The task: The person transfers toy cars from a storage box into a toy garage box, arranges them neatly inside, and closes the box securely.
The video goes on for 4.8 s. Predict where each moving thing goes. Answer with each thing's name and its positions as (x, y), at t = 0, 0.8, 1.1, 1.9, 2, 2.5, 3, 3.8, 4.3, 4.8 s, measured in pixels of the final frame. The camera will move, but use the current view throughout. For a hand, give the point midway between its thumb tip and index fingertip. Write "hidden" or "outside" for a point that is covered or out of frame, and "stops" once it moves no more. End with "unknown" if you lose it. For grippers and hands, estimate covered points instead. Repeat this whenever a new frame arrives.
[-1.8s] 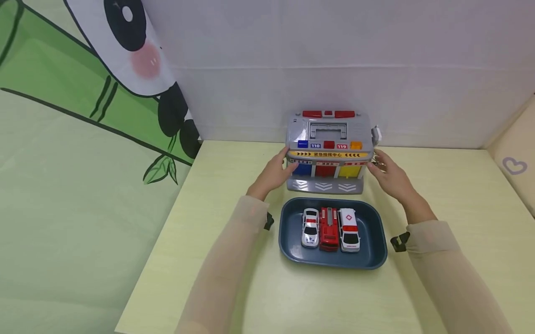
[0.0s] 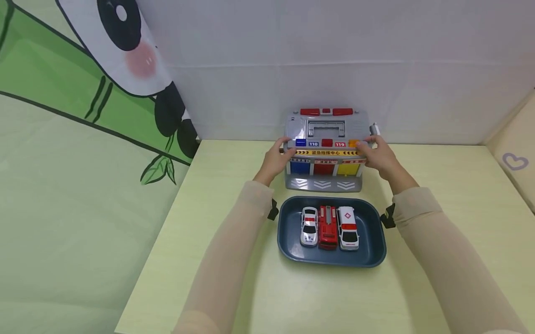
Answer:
right hand: (352, 142) (352, 147) (353, 146) (360, 151) (361, 153) (362, 167) (356, 183) (346, 202) (341, 209) (339, 212)

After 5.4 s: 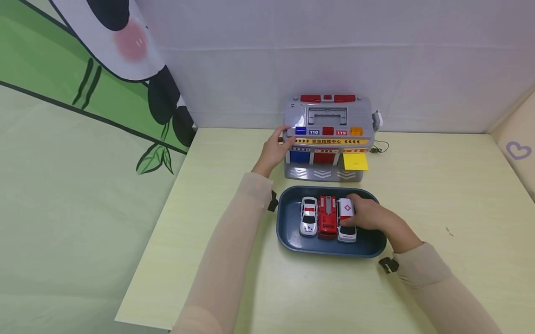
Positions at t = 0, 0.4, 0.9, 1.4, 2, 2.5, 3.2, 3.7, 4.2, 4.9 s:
white toy ambulance: (347, 220) (347, 219) (353, 216) (357, 214) (373, 204) (385, 192) (383, 181) (379, 176) (373, 177) (363, 179)
right hand: (335, 210) (336, 209) (340, 205) (345, 203) (362, 193) (374, 181) (372, 172) (369, 165) (360, 166) (353, 170)

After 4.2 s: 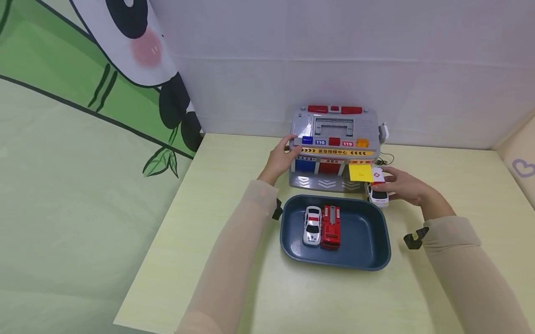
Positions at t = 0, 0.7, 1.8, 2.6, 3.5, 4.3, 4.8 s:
white toy ambulance: (378, 187) (368, 189) (356, 188) (356, 187) (354, 184) hidden hidden
right hand: (366, 176) (359, 180) (351, 182) (353, 177) (354, 182) (352, 183) (356, 173)

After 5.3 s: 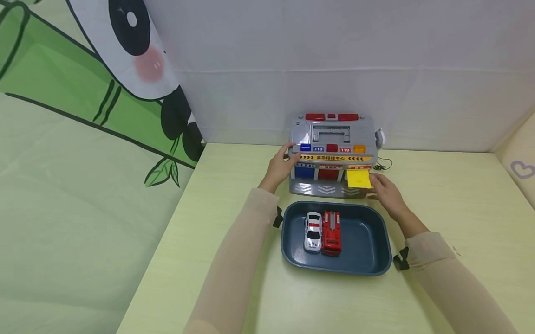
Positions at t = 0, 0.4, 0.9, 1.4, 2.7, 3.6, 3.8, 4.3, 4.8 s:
yellow garage door: (359, 179) (356, 181) (355, 181) (352, 177) stops
right hand: (361, 174) (362, 170) (356, 162) (353, 161) (343, 159) (336, 149) stops

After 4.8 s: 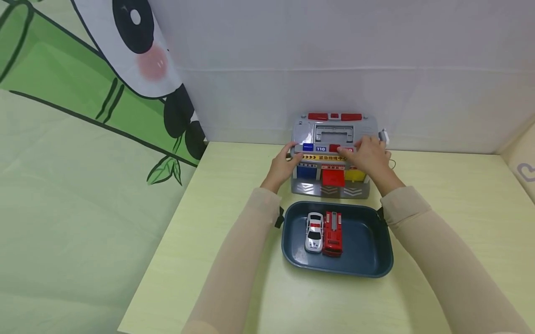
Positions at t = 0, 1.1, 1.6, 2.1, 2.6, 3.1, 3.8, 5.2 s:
right hand: (340, 150) (344, 161) (344, 172) (337, 186) (335, 204) (333, 213) (328, 220) (327, 223)

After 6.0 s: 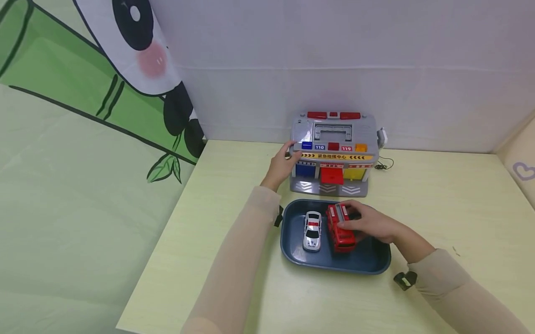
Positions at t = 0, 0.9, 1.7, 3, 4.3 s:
red toy fire truck: (341, 228) (358, 205) (359, 194) (355, 196) (345, 190)
right hand: (330, 214) (350, 190) (350, 179) (345, 182) (336, 179)

